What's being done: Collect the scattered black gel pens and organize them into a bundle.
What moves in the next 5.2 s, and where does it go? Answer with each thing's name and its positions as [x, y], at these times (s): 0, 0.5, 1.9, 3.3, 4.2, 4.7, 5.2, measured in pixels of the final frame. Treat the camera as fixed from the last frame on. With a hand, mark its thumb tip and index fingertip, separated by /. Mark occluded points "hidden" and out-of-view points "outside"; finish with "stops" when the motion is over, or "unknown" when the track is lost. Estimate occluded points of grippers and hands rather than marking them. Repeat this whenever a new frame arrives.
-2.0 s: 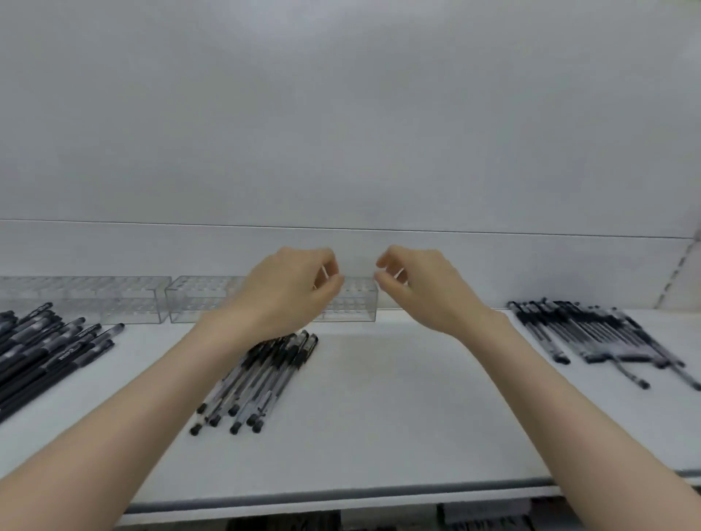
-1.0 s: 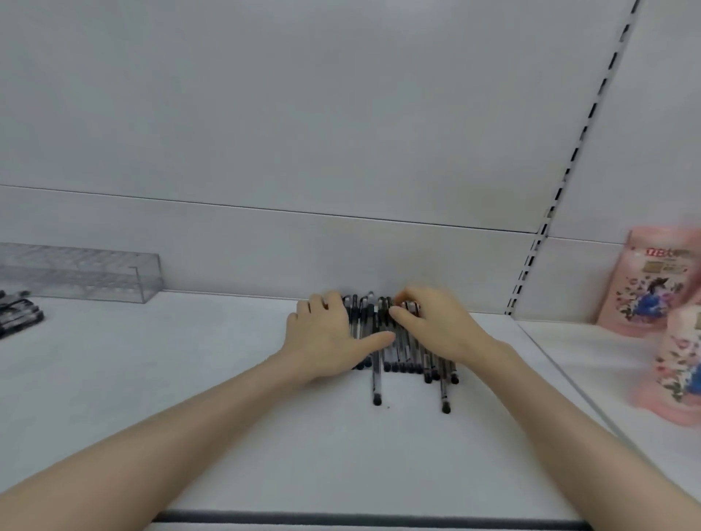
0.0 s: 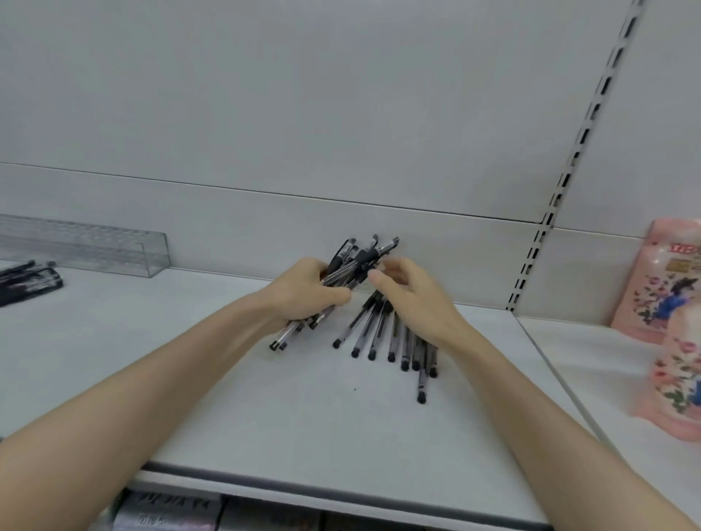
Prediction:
bundle of clear-barrel black gel pens: [334, 287] [310, 258] outside outside hidden hidden hidden
bundle of clear-barrel black gel pens: [394, 334] [394, 334] [394, 334] [394, 334] [394, 334] [394, 334] [416, 330]
left hand: [343, 295]/[339, 296] [348, 286]/[336, 268] outside outside outside/[19, 220] [296, 311]/[300, 310] [430, 330]/[382, 294]
right hand: [368, 268]/[375, 256] [289, 223]/[299, 211] outside/[32, 182] outside/[18, 262] [76, 216]/[95, 220] [340, 291]/[341, 297] [415, 288]/[425, 288]

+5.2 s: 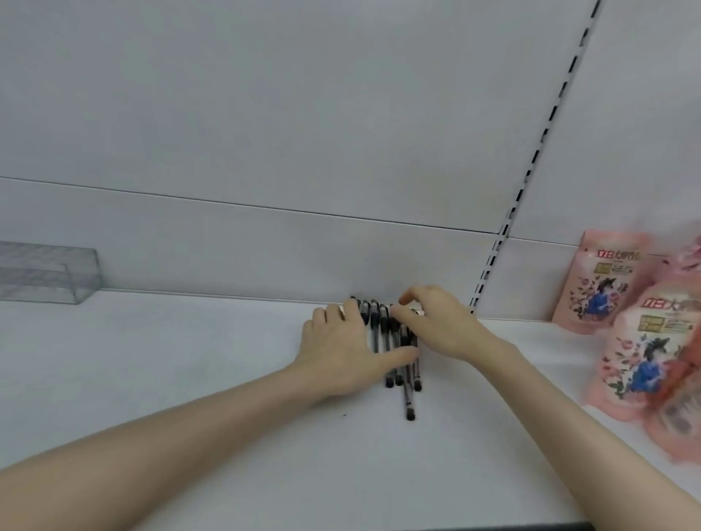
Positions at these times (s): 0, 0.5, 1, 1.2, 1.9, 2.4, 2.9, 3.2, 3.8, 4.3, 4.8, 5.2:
bundle of clear-barrel black gel pens: [392, 343] [380, 340] [387, 306] [388, 275] [301, 296] outside outside outside outside outside hidden hidden
left hand: [412, 345]/[357, 309] [409, 346]/[368, 321] [402, 318]/[393, 274] [402, 296]/[399, 275] [322, 317]/[309, 321] outside outside outside outside outside outside outside
right hand: [391, 302]/[398, 300] [383, 300]/[386, 311] [382, 264]/[385, 258] [380, 240]/[389, 218] [273, 242]/[280, 255] outside outside outside outside outside outside outside

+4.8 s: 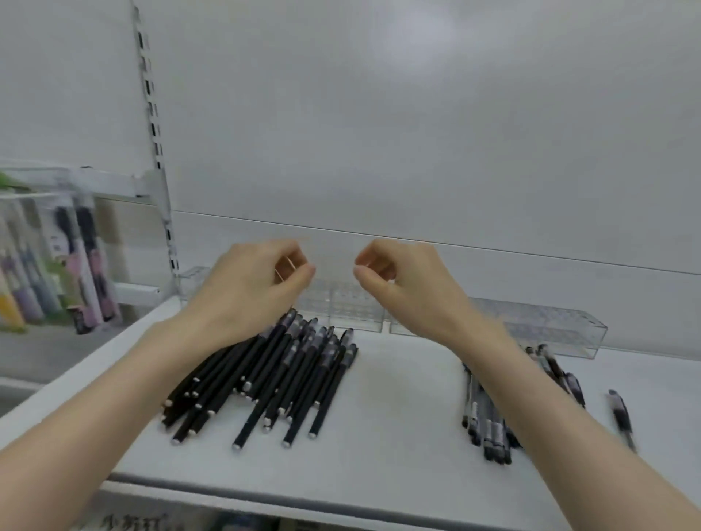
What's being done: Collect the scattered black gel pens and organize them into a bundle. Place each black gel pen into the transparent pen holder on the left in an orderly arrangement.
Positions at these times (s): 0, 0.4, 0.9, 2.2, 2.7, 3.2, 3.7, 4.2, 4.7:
matte black gel pen: hidden hidden hidden [153, 258] [162, 212] [167, 215] [177, 235] [175, 246] [175, 246]
matte black gel pen: hidden hidden hidden [157, 256] [142, 235] [172, 254] [164, 254] [150, 238] [173, 230]
matte black gel pen: hidden hidden hidden [134, 300] [126, 275] [158, 276] [149, 276] [133, 268] [155, 269]
left hand: [317, 261]/[309, 277] [176, 305]/[170, 312] [183, 334]/[170, 314] [164, 249]/[175, 253] [160, 244]/[155, 249] [192, 272]/[181, 268] [184, 266]/[177, 261] [158, 239]/[165, 254] [182, 230]/[195, 244]
right hand: [355, 265]/[353, 267] [221, 288]/[225, 290] [187, 318]/[208, 317] [182, 220]/[177, 218] [196, 191]/[191, 170] [203, 195]/[198, 175] [203, 217]/[198, 199] [201, 224]/[193, 210] [179, 210]/[186, 195]

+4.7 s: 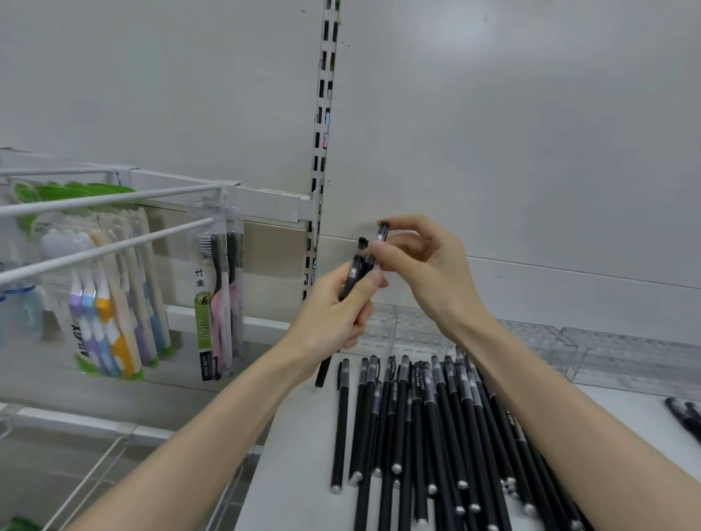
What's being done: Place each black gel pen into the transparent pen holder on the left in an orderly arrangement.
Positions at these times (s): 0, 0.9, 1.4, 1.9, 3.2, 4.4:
matte black gel pen: [365, 268] [368, 279] [368, 286] [371, 280] stops
matte black gel pen: [341, 315] [319, 311] [328, 296] [372, 290] [383, 281] [387, 282]
left hand: [378, 268]/[384, 284] [332, 274]/[333, 286] [343, 276]/[356, 279] [377, 279]/[396, 293] [377, 311]/[344, 300] [413, 378]/[374, 369]
right hand: [373, 244]/[377, 225] [372, 248]/[372, 227] [376, 260]/[373, 241] [389, 249]/[396, 229] [393, 252]/[390, 232] [435, 332]/[432, 341]

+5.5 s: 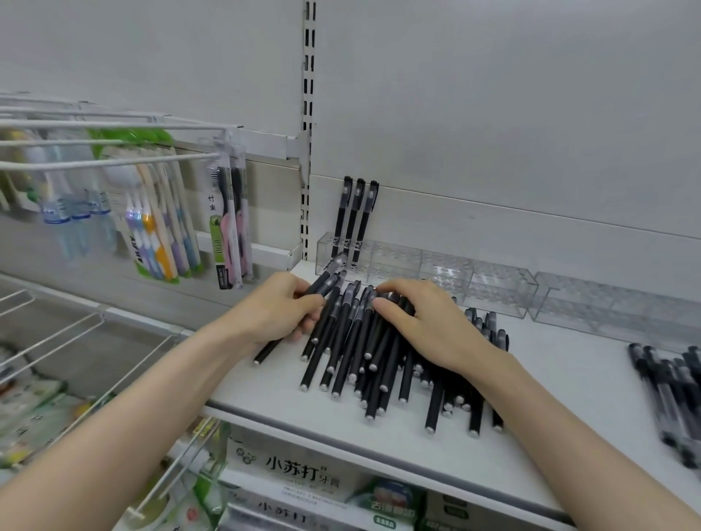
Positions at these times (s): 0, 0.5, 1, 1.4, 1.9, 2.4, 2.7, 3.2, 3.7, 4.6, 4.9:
matte black gel pen: [300, 310] [354, 234] [383, 195] [373, 217] stops
matte black gel pen: hidden [345, 254] [344, 213] [344, 219] [347, 223] [355, 227] [365, 229] [392, 202] [388, 218] [386, 228] [386, 228]
left hand: [322, 295]/[322, 313] [358, 241]/[374, 252] [336, 210]/[353, 218] [329, 221]/[344, 228] [336, 226]/[347, 231] [349, 236]/[354, 234] [355, 243]/[360, 239] [360, 258]/[374, 243] [361, 256]/[375, 244] [371, 267]/[369, 264] [398, 321]/[364, 293]
right hand: [373, 296]/[371, 293] [368, 213]/[375, 196] [396, 167]/[405, 151] [384, 193]/[382, 174] [386, 192]/[381, 177] [361, 203]/[371, 184] [371, 203]/[378, 178] [400, 181]/[404, 153] [397, 196]/[392, 175] [405, 234]/[404, 240] [394, 294]/[391, 284]

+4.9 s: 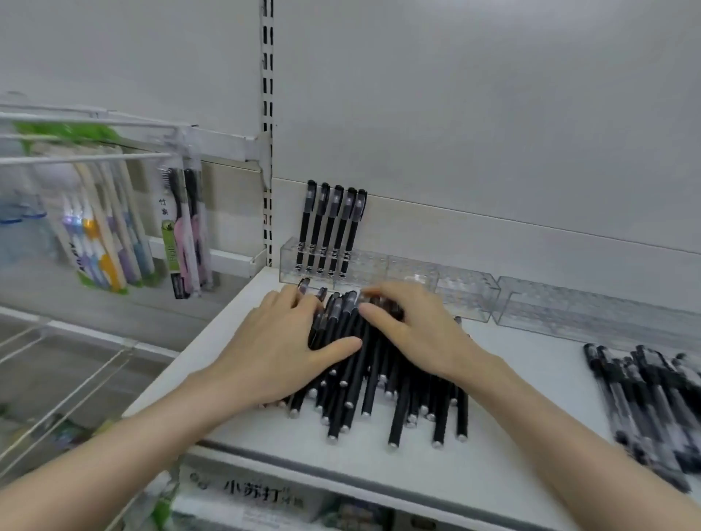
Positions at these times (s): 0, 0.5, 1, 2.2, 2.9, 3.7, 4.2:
matte black gel pen: hidden hidden [289, 349] [363, 210] [353, 228] stops
matte black gel pen: hidden hidden hidden [318, 204] [338, 217] [390, 199] [374, 227]
matte black gel pen: hidden hidden hidden [308, 220] [314, 235] [320, 225] [333, 226]
left hand: [362, 331]/[328, 302] [348, 332]/[319, 313] [336, 323]/[327, 322] [320, 207]/[330, 210] [336, 223]/[335, 233] [327, 216]/[336, 230] [334, 224]/[349, 228]
right hand: [359, 302]/[357, 291] [361, 314]/[356, 292] [364, 314]/[358, 293] [369, 186]/[378, 165] [360, 189]/[367, 176] [402, 173]/[413, 143] [380, 205]/[382, 181]

